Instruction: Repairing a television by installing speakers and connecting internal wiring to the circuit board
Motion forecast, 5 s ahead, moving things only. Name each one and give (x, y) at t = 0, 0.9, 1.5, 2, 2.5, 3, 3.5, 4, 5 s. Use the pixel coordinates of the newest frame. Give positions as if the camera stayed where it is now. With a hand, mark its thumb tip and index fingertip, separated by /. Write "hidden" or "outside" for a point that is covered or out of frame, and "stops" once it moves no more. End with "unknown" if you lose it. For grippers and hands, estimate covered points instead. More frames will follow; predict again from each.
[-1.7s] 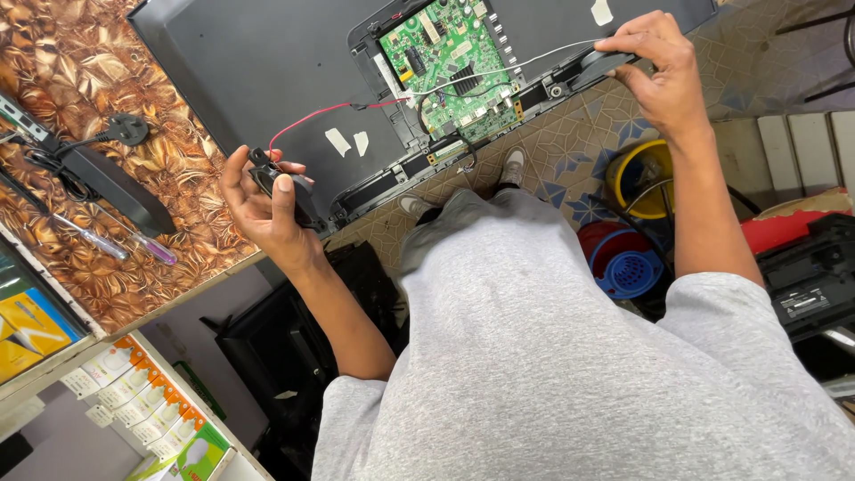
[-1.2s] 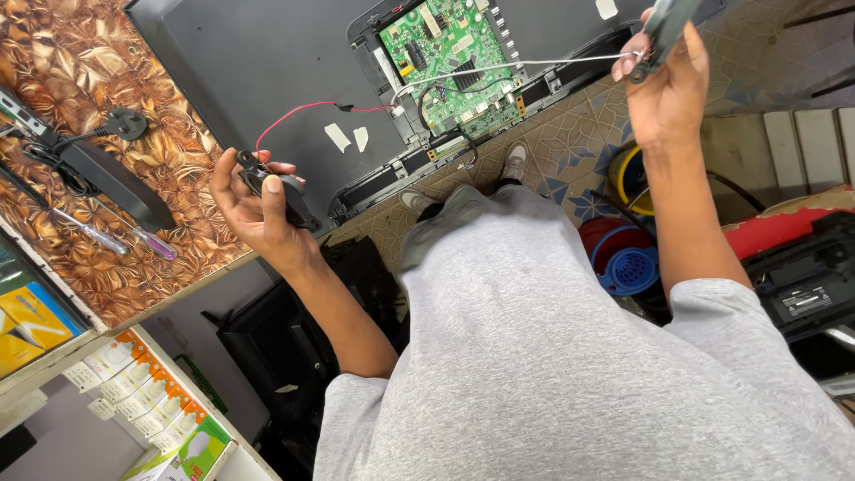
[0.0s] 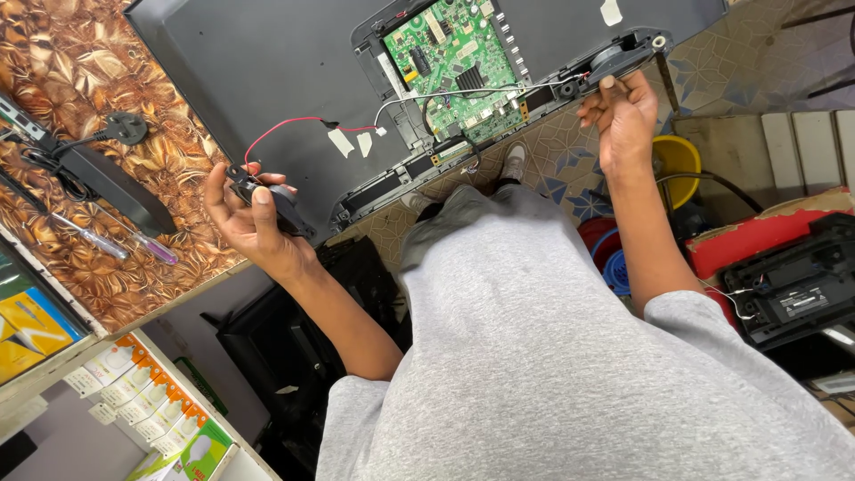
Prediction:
black TV speaker: (612, 64) (613, 64) (605, 66) (588, 59) stops
black TV speaker: (271, 204) (281, 208) (298, 194) (357, 223) (357, 203) (376, 187) (362, 197) (359, 196) (357, 190)
red and white speaker wire: (381, 115) (385, 115) (384, 106) (409, 155) (393, 115) (448, 110) (447, 113) (447, 113) (441, 109)
left hand: (262, 190)/(224, 170) (272, 195)/(236, 174) (288, 185)/(253, 162) (366, 245)/(347, 196) (384, 215)/(351, 166) (383, 208)/(362, 175) (339, 223)/(323, 213) (329, 221)/(322, 218) (336, 219)/(329, 210)
right hand: (602, 78)/(612, 87) (592, 90)/(649, 50) (582, 90)/(636, 52) (438, 175)/(437, 116) (395, 172)/(390, 168) (398, 183)/(394, 170) (393, 186)/(389, 172) stops

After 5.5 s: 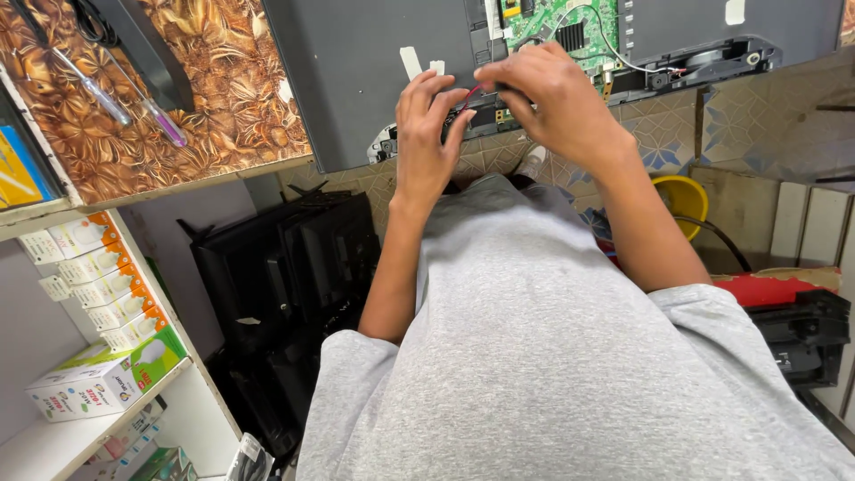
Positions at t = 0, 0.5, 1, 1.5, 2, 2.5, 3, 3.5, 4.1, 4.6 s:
red and white speaker wire: (568, 16) (558, 35) (533, 47) (551, 45) (552, 42) (542, 44) (528, 44) (530, 61) (515, 63) (515, 63)
left hand: (469, 113)/(463, 94) (453, 137)/(455, 131) (473, 133)/(457, 132) (495, 118)/(484, 114) (493, 116)/(487, 114) (492, 118)/(491, 115) (490, 110)/(487, 106) (512, 88)/(510, 63) (498, 64)/(515, 55) (501, 69)/(511, 56)
right hand: (502, 95)/(483, 81) (526, 111)/(503, 107) (532, 74)/(552, 45) (552, 112)/(565, 96) (533, 106)/(544, 104) (523, 99)/(526, 94) (533, 67)/(547, 75) (536, 60)/(518, 50) (538, 65)/(517, 69) (517, 87)/(532, 76)

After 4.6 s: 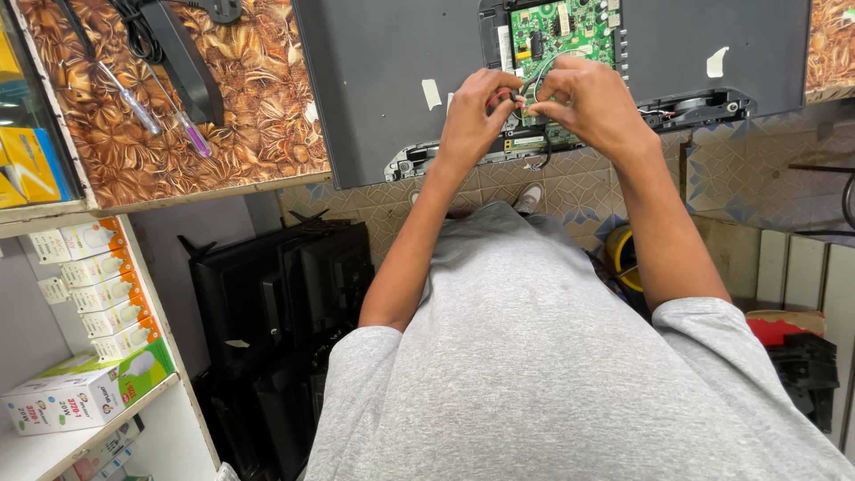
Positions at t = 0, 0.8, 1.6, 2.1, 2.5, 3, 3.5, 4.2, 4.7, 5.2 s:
red and white speaker wire: (528, 94) (531, 73) (531, 71) (531, 80) (532, 80) (541, 94) (535, 99) (532, 110) stops
left hand: (515, 98)/(525, 87) (519, 86)/(512, 81) (519, 83)/(512, 82) (519, 85)/(516, 83) (519, 85)/(516, 84) (530, 102)/(523, 76) (532, 99)/(524, 72) (531, 143)/(526, 122) (533, 160)/(533, 138) (535, 155)/(537, 143)
right hand: (528, 115)/(542, 106) (535, 78)/(538, 81) (535, 82)/(543, 80) (532, 86)/(539, 85) (527, 88)/(533, 91) (556, 135)/(558, 106) (670, 112)/(668, 113) (605, 150)/(618, 133) (609, 134)/(618, 134) (578, 158)/(557, 177)

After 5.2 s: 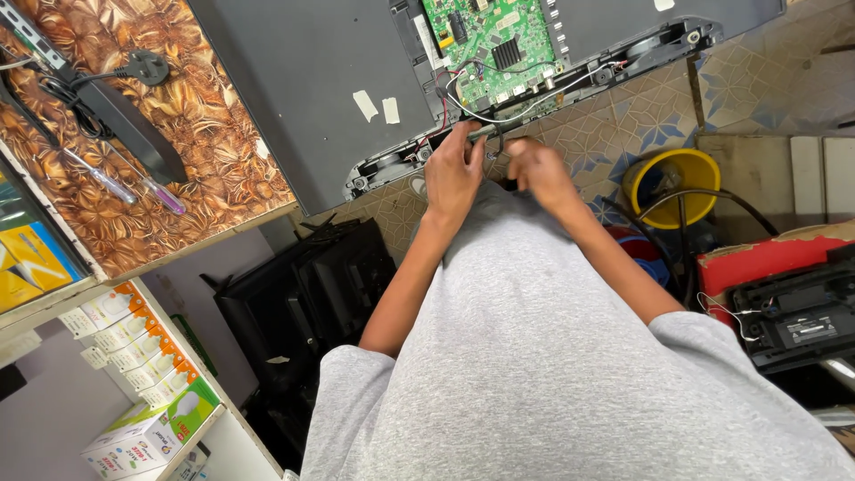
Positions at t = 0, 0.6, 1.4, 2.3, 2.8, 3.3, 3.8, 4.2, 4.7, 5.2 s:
small sensor board with black cable: (505, 150) (523, 128) (537, 104) (542, 108) (533, 126) (533, 125) (534, 127) (537, 123) (544, 119) (527, 128)
left hand: (483, 140)/(480, 128) (487, 139)/(484, 124) (494, 137)/(489, 129) stops
right hand: (530, 132)/(515, 155) (521, 136)/(524, 150) (541, 104)/(537, 100) (542, 108)/(541, 94) (533, 131)/(535, 119) (532, 130)/(535, 115) (538, 128)/(535, 93) (545, 122)/(538, 95) (551, 117)/(539, 113) (524, 130)/(523, 125)

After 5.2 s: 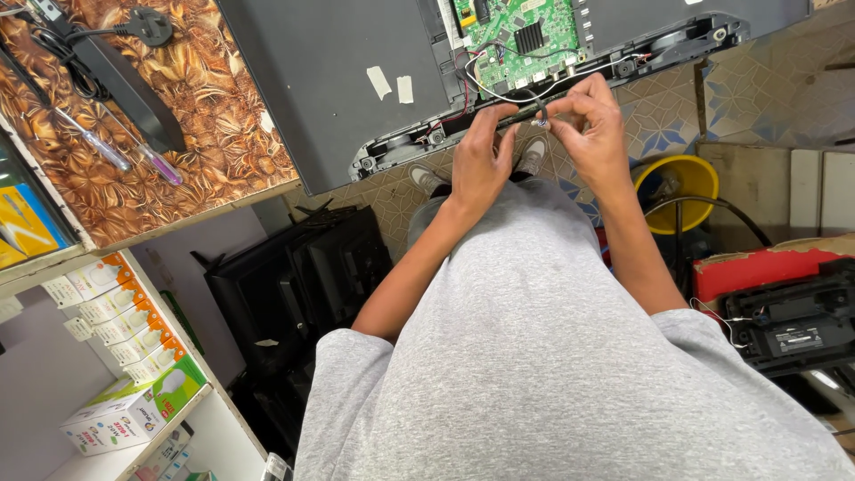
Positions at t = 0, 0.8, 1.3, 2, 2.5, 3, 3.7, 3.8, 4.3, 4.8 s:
small sensor board with black cable: (541, 122) (530, 110) stops
left hand: (515, 128)/(516, 110) (515, 118)/(521, 113) (514, 117)/(522, 112) (516, 115)/(523, 107) (515, 113)/(524, 106) (514, 113)/(523, 106) (519, 111)/(529, 107) stops
right hand: (543, 121)/(542, 115) (539, 103)/(532, 101) (539, 106)/(533, 99) (539, 104)/(534, 102) (539, 102)/(533, 104) (543, 104)/(534, 100) (541, 107)/(533, 98) (542, 107)/(544, 88) (543, 100)/(545, 97) (542, 99)/(545, 91)

